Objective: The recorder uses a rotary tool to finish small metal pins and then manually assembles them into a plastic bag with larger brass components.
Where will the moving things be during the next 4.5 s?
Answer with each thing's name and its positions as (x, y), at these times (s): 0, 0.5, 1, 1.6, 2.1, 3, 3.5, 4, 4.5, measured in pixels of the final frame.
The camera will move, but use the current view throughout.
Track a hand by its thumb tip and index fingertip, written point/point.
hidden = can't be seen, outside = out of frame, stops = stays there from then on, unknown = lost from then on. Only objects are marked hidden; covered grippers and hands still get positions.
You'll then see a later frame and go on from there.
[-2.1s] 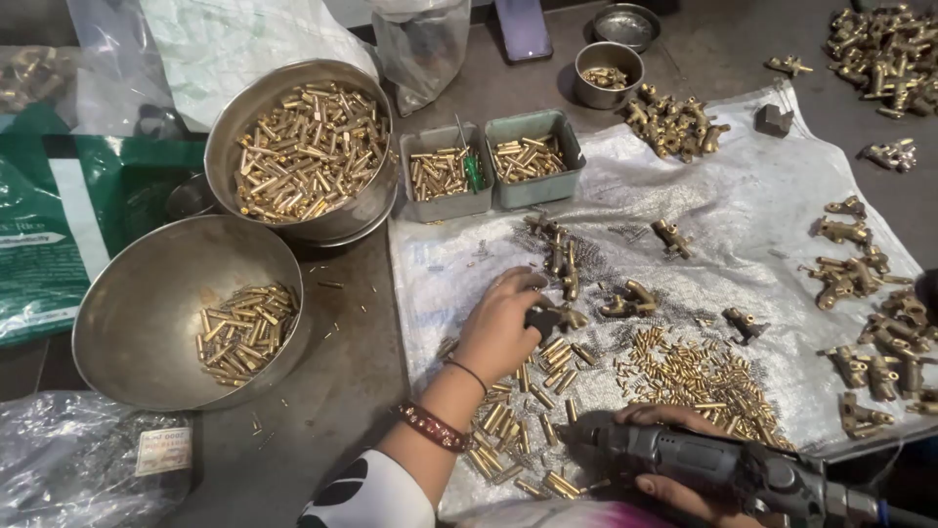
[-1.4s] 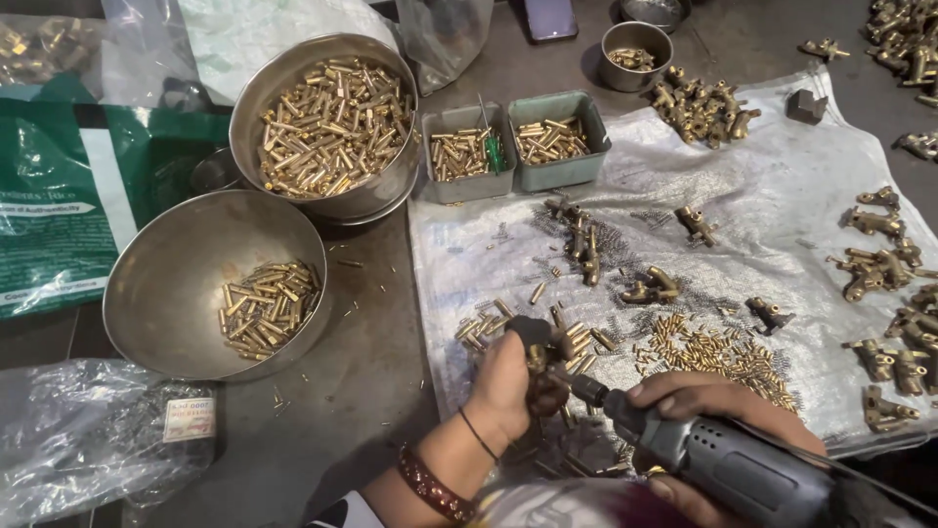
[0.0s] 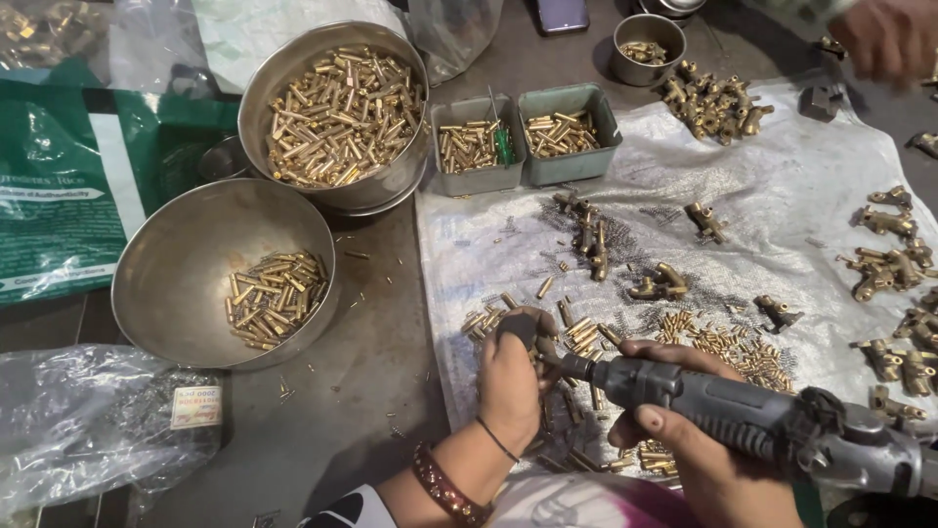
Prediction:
grey rotary power tool: (740, 417) (743, 422) (780, 445) (733, 463) (752, 451) (749, 452) (758, 456) (746, 456) (746, 461)
brass valve body: (544, 353) (542, 356) (524, 339) (563, 302) (565, 294) hidden hidden hidden hidden
left hand: (523, 318)/(548, 329) (530, 316)/(554, 333) (510, 318)/(527, 290) (571, 318)/(573, 280) (603, 315)/(610, 285) (569, 291)/(568, 279) (557, 326)/(543, 311) (673, 296)/(662, 232) (599, 293)/(610, 254)
right hand: (648, 411)/(656, 359) (649, 420)/(669, 361) (697, 443)/(703, 398) (670, 482)/(663, 427) (696, 466)/(687, 412) (684, 470)/(681, 417) (676, 472)/(678, 419) stops

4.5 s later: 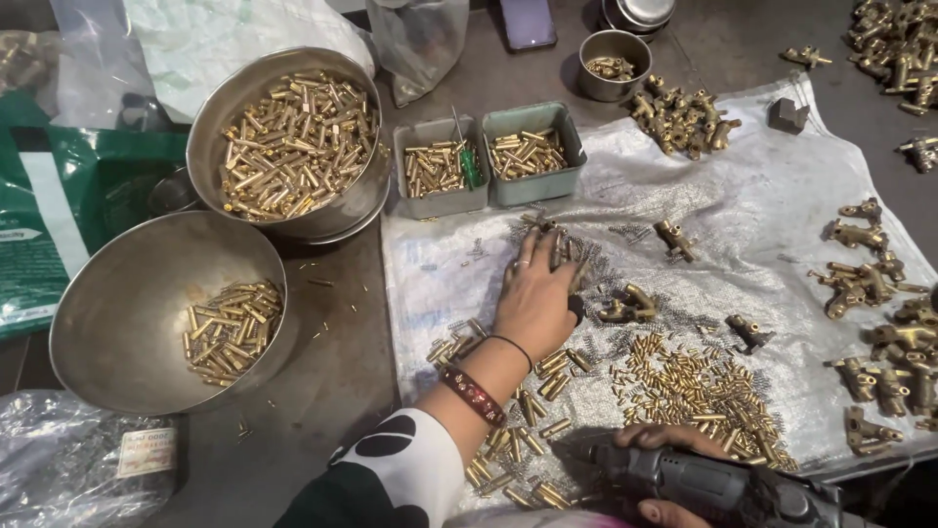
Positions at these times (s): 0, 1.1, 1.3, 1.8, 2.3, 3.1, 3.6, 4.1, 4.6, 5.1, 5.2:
grey rotary power tool: (711, 484) (692, 484) (692, 497) (691, 465) (702, 469) (718, 484) (692, 495) (701, 492) stops
brass valve body: (575, 267) (506, 392) (501, 394) (508, 405) (507, 396) (495, 351) (506, 342) (517, 332) hidden hidden hidden
left hand: (561, 312)/(571, 272) (506, 351)/(530, 378) (501, 357)/(525, 381) (485, 370)/(516, 359) (489, 356)/(518, 358) (479, 347)/(492, 314) (507, 350)/(508, 292) (560, 349)/(541, 317) (518, 359)/(519, 351) (615, 326)/(634, 290) (611, 330)/(638, 306)
right hand: (641, 503)/(644, 444) (605, 498)/(620, 432) (602, 501)/(616, 441) (620, 481)/(635, 404) (619, 478)/(632, 412) (632, 481)/(640, 430) (625, 514)/(622, 457) stops

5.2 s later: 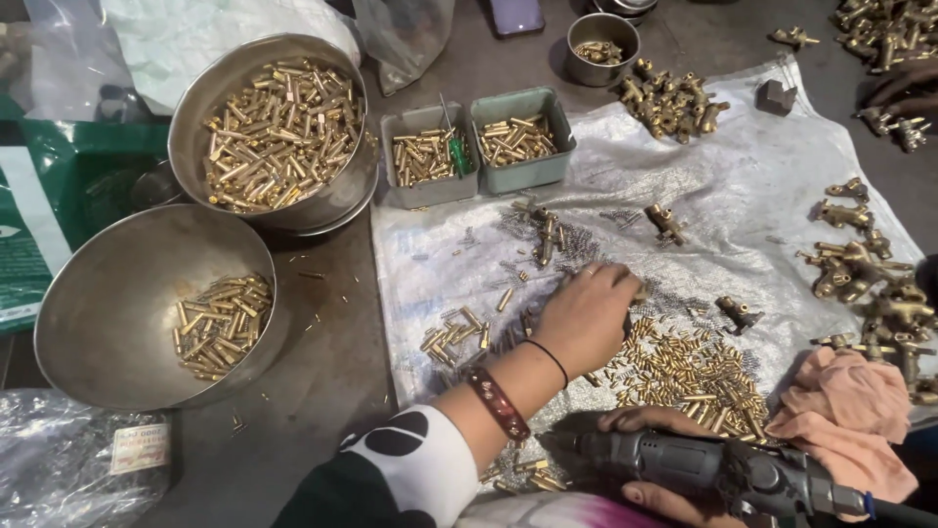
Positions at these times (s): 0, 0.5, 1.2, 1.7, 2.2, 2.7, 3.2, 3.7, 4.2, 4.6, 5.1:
grey rotary power tool: (703, 466) (705, 461) (723, 430) (657, 425) (649, 440) (601, 496) outside (621, 514) (682, 491) (694, 469) (711, 491)
brass valve body: (635, 298) (599, 280) (511, 391) (492, 370) (491, 371) (502, 382) (508, 392) (502, 386) (494, 379) hidden hidden
left hand: (609, 314)/(636, 289) (599, 308)/(605, 266) (508, 357)/(518, 343) (472, 336)/(490, 324) (475, 343)/(492, 327) (489, 359)/(510, 346) (500, 369)/(525, 363) (493, 361)/(516, 355) (486, 354)/(497, 326) (503, 377)/(506, 326) (530, 375)/(529, 301)
right hand: (628, 491)/(621, 434) (627, 486)/(619, 431) (650, 451)/(654, 383) (580, 446)/(587, 380) (566, 456)/(574, 391) (535, 498)/(539, 438) (541, 517)/(535, 465) (542, 505)/(545, 454) (619, 484)/(638, 437) (630, 479)/(638, 424) (627, 489)/(633, 434)

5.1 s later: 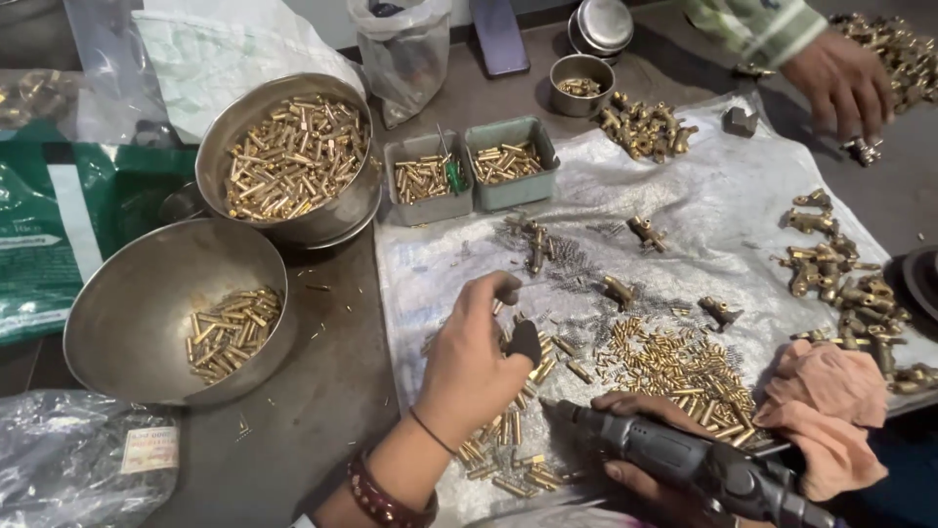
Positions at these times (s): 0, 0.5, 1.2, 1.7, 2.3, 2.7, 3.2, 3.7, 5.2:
grey rotary power tool: (689, 462) (677, 462) (684, 472) (678, 466) (652, 449) (642, 442) (688, 454) (665, 459) (628, 474)
brass valve body: (538, 246) (538, 246) (538, 246) (538, 246) (534, 239) (537, 238) (493, 339) (495, 356) (529, 375)
left hand: (511, 349)/(508, 282) (557, 349)/(531, 316) (519, 370)/(510, 358) (656, 313)/(659, 256) (524, 248)/(518, 219) (534, 257)/(528, 244) (475, 295)/(495, 314) (473, 332)/(489, 322) (507, 354)/(530, 347)
right hand: (610, 466)/(615, 413) (612, 476)/(616, 420) (605, 476)/(611, 418) (600, 470)/(606, 421) (622, 455)/(622, 409) (651, 444)/(619, 414) (623, 465)/(627, 411) (589, 471)/(600, 409) (549, 478)/(549, 422)

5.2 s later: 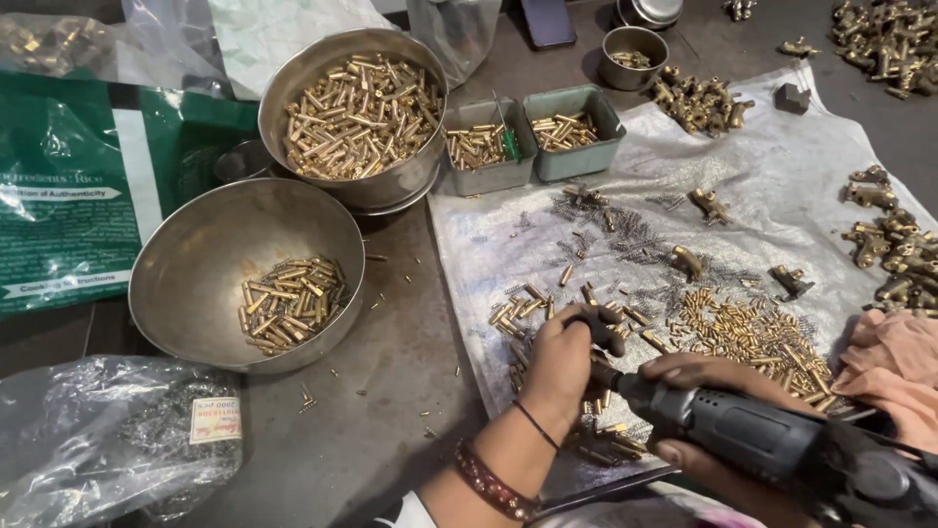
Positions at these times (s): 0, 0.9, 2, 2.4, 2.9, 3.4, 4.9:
grey rotary power tool: (762, 437) (796, 419) (778, 402) (776, 407) (791, 413) (805, 410) hidden
brass valve body: (596, 353) (595, 343) (588, 346) (590, 351) (594, 349) (586, 331) hidden
left hand: (587, 328)/(613, 320) (582, 317)/(600, 298) (572, 322)/(590, 305) (568, 321)/(582, 304) (567, 317)/(587, 306) (562, 313)/(579, 296) (606, 208)/(609, 199)
right hand: (665, 445)/(667, 387) (715, 426)/(737, 365) (701, 412)/(715, 356) (693, 407)/(696, 358) (691, 407)/(690, 350) (717, 412)/(720, 361) unknown

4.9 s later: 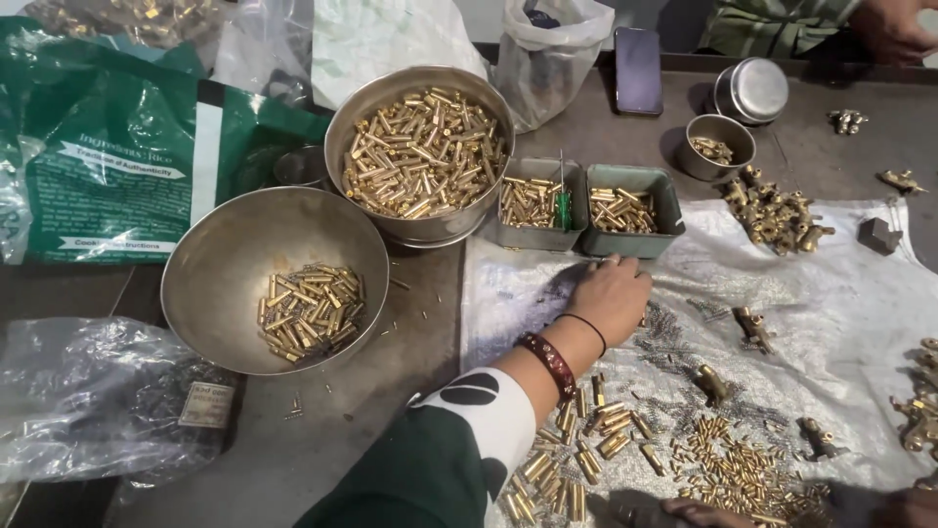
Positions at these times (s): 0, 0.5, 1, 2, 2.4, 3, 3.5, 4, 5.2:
brass valve body: (604, 267) (636, 283) (589, 368) (556, 424) (542, 423) (536, 421) (537, 422) (542, 426) (552, 432)
left hand: (630, 298)/(636, 288) (635, 330)/(635, 274) (601, 379)/(605, 371) (549, 403)/(574, 391) (534, 378)/(554, 373) (530, 377)/(550, 370) (529, 385)/(543, 372) (533, 391)/(548, 377) (543, 403)/(560, 385)

